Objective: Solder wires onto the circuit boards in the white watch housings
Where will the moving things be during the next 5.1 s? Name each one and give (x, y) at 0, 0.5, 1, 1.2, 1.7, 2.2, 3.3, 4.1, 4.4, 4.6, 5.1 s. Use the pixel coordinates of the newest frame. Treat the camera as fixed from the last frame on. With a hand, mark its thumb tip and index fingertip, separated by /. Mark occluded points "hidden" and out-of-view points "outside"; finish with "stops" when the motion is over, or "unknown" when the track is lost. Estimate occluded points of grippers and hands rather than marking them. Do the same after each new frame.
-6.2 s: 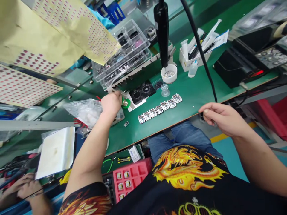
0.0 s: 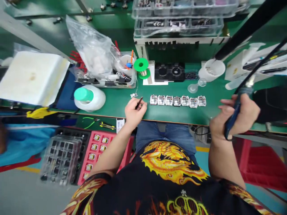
black tweezers: (139, 103) (137, 100) (141, 99) (142, 99) (144, 99) (145, 100) (144, 99) (137, 87) (136, 94) (136, 98) (134, 102)
blue-handled soldering iron: hidden (224, 103) (186, 125) (178, 117) (178, 114) (177, 113) (177, 114) (166, 105) (160, 108) (161, 108) (164, 108)
left hand: (145, 103)/(145, 105) (145, 101)/(144, 103) (148, 100)/(147, 103) (148, 100)/(147, 103) (148, 100)/(148, 102) (148, 100)/(148, 102) (148, 99)/(148, 102) (145, 94)/(149, 91) (144, 96)/(144, 95) (145, 101)/(144, 99) (147, 103)/(146, 101)

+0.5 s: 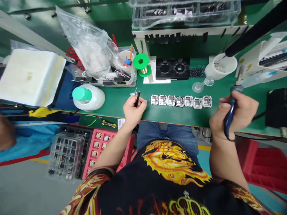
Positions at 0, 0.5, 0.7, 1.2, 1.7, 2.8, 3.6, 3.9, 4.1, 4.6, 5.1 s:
black tweezers: (137, 100) (142, 99) (143, 99) (145, 99) (146, 100) (144, 99) (136, 88) (136, 94) (136, 98) (133, 102) (135, 103)
blue-handled soldering iron: (233, 105) (189, 127) (180, 119) (180, 116) (180, 115) (179, 116) (168, 107) (161, 109) (162, 109) (165, 109) (167, 109)
left hand: (145, 101)/(144, 103) (148, 100)/(147, 103) (149, 99)/(148, 103) (149, 100)/(148, 102) (149, 100)/(149, 102) (149, 99)/(148, 102) (144, 95)/(149, 91) (144, 96)/(145, 94) (145, 101)/(145, 99) (148, 103)/(146, 101) (148, 104)/(148, 101)
right hand: (220, 106)/(226, 93) (176, 122)/(180, 115) (166, 111)/(167, 107) (165, 109)/(166, 104) (164, 109)/(165, 103) (165, 110)/(165, 105) (160, 108)/(161, 93) (154, 109)/(152, 96) (155, 109)/(154, 96) (157, 109)/(157, 95) (158, 109)/(159, 95)

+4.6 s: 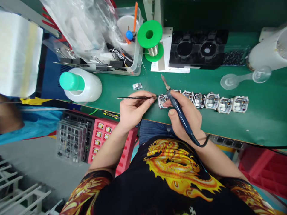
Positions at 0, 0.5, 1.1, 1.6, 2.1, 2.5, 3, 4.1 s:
black tweezers: (136, 98) (138, 99) (138, 99) (138, 100) (139, 99) (140, 97) (143, 95) (147, 92)
blue-handled soldering iron: (179, 112) (180, 111) (181, 110) (182, 110) (182, 110) (185, 111) (203, 128) (200, 125)
left hand: (155, 100)/(153, 97) (156, 101)/(155, 98) (155, 102)/(155, 99) (155, 102)/(156, 99) (156, 101)/(156, 99) (157, 100)/(157, 98) (159, 98)/(158, 96) (160, 96)/(160, 95)
right hand: (168, 111)/(171, 92) (169, 112)/(173, 91) (170, 112)/(175, 91) (171, 112)/(175, 91) (172, 112)/(175, 91) (174, 111)/(179, 94) (181, 117)/(183, 109) (178, 111)/(175, 106)

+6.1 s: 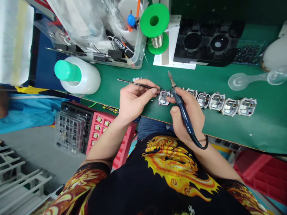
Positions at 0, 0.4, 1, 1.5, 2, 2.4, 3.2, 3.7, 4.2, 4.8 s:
black tweezers: (139, 85) (140, 84) (142, 82) (148, 75) (156, 69) (162, 68) (166, 68) stops
blue-handled soldering iron: (182, 109) (182, 110) (182, 109) (182, 109) (182, 109) (182, 108) (196, 134) (195, 133) (193, 133) (197, 135)
left hand: (161, 89)/(157, 87) (161, 90)/(158, 90) (165, 90)/(161, 88) (167, 89)/(161, 89) (167, 91)/(162, 90) (166, 92)/(164, 92) (163, 91)/(162, 91) (163, 91)/(162, 91) (167, 92)/(162, 93) (166, 93)/(162, 93)
right hand: (171, 109)/(176, 89) (171, 109)/(176, 89) (171, 108)/(175, 89) (171, 108)/(175, 89) (171, 108)/(175, 88) (171, 108)/(176, 88) (175, 119)/(176, 112) (173, 117)/(174, 111) (173, 118)/(171, 112) (177, 122)/(178, 114)

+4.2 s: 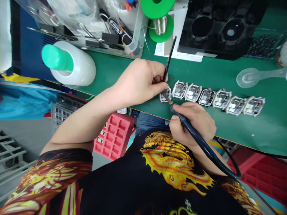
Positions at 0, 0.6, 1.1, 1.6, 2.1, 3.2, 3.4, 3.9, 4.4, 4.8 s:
black tweezers: (170, 60) (169, 61) (163, 63) (138, 73) (137, 80) (131, 80) (129, 78) (149, 75) (146, 79) (153, 78)
blue-handled soldering iron: (194, 133) (199, 135) (182, 108) (181, 108) (181, 108) (181, 109) (192, 111) (218, 119) (198, 111) (200, 108)
left hand: (168, 87)/(163, 87) (167, 87)/(163, 87) (167, 88)/(165, 88) (162, 88)/(155, 85) (160, 90)/(157, 86) (156, 86)/(153, 84) (153, 83)/(151, 81) (166, 77)/(171, 74) (164, 84)/(164, 82) (176, 87)/(175, 81)
right hand: (173, 115)/(172, 109) (178, 119)/(180, 111) (170, 107)/(176, 86) (169, 107)/(174, 87) (169, 106)/(174, 87) (170, 109)/(175, 88) (178, 115)/(189, 89) (200, 112)/(215, 95) (183, 108)/(193, 86) (186, 108)/(195, 84)

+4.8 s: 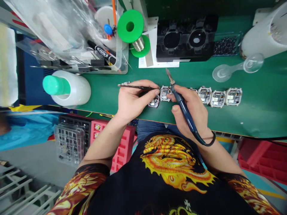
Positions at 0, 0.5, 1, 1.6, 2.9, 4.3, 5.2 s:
black tweezers: (139, 87) (142, 88) (142, 87) (140, 85) (139, 96) (143, 99) (143, 95)
left hand: (161, 91)/(158, 87) (161, 90)/(160, 88) (162, 89)/(161, 88) (161, 89)/(159, 87) (159, 96)/(162, 95) (157, 98)/(167, 97) (160, 95)/(164, 95)

